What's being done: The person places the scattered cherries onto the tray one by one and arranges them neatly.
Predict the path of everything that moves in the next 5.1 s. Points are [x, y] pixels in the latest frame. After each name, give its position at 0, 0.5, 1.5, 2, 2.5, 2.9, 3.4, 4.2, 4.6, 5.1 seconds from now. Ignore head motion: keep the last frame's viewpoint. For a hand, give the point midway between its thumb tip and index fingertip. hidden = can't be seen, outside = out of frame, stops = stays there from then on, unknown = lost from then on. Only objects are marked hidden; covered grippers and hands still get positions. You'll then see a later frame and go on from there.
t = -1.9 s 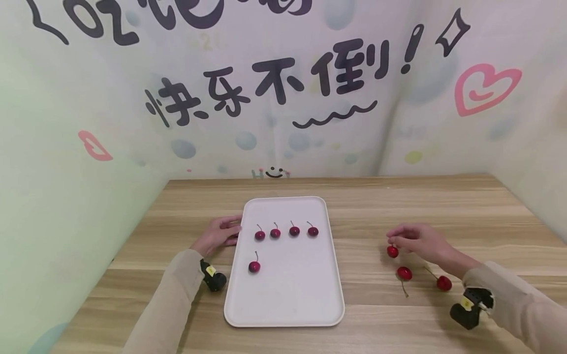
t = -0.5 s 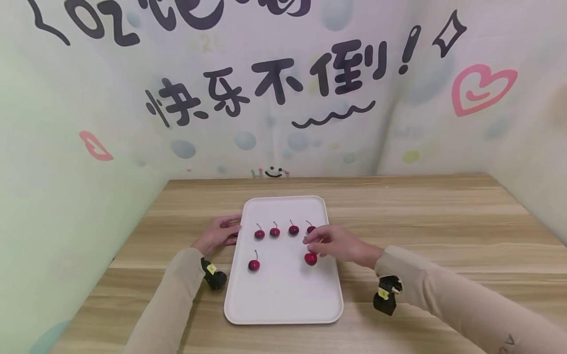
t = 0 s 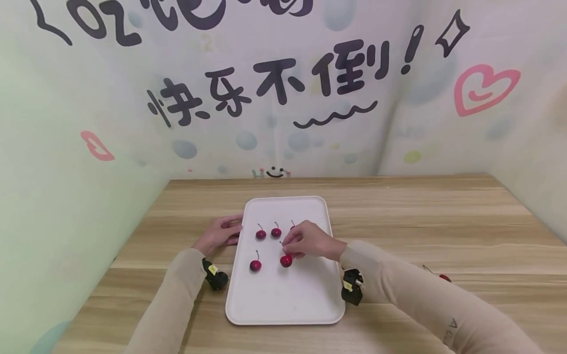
red cherry with stem: [286, 261] [278, 266] stops

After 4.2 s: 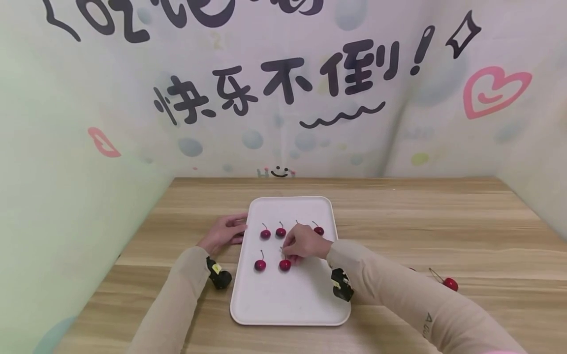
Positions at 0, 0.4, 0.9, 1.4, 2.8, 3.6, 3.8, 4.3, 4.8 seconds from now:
right hand: [282, 252] [281, 254] [281, 255] [280, 255] [336, 243] [408, 251] [419, 256] [427, 267] [426, 270]

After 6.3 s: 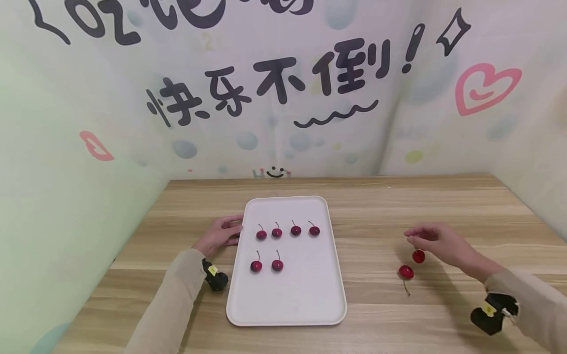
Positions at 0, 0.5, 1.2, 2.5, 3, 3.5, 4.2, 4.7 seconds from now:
red cherry with stem: [418, 256] [388, 248] [353, 242] [304, 256] [299, 264] stops
right hand: [405, 237] [379, 229] [346, 225] [297, 240] [294, 246] [295, 249] [295, 250] [298, 245]

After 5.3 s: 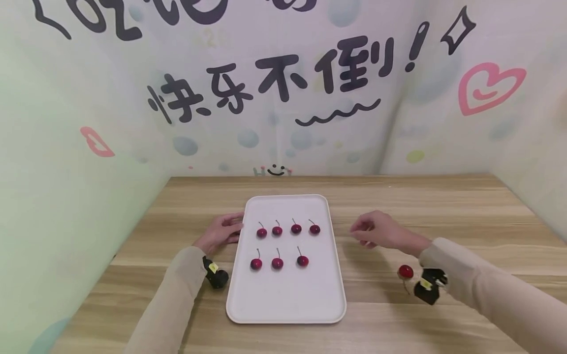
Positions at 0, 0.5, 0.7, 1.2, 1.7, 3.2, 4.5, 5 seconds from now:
right hand: [351, 235] [390, 252] [396, 261] [398, 273] [396, 274] [393, 272] [385, 274] [384, 272]

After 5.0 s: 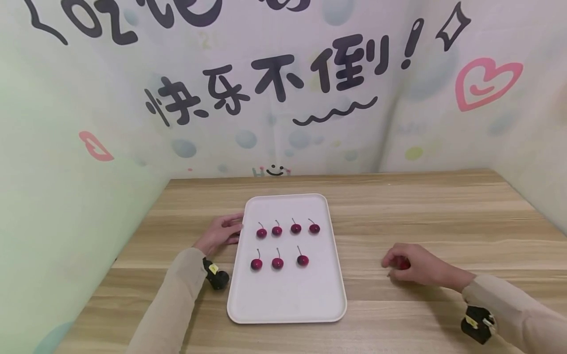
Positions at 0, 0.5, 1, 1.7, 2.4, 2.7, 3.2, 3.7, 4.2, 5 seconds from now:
red cherry with stem: [403, 264] [404, 263] [407, 281] [392, 270] [353, 256] [338, 257] [324, 256] stops
right hand: [384, 270] [386, 269] [387, 267] [381, 251] [348, 238] [332, 241] [320, 240] [318, 243] stops

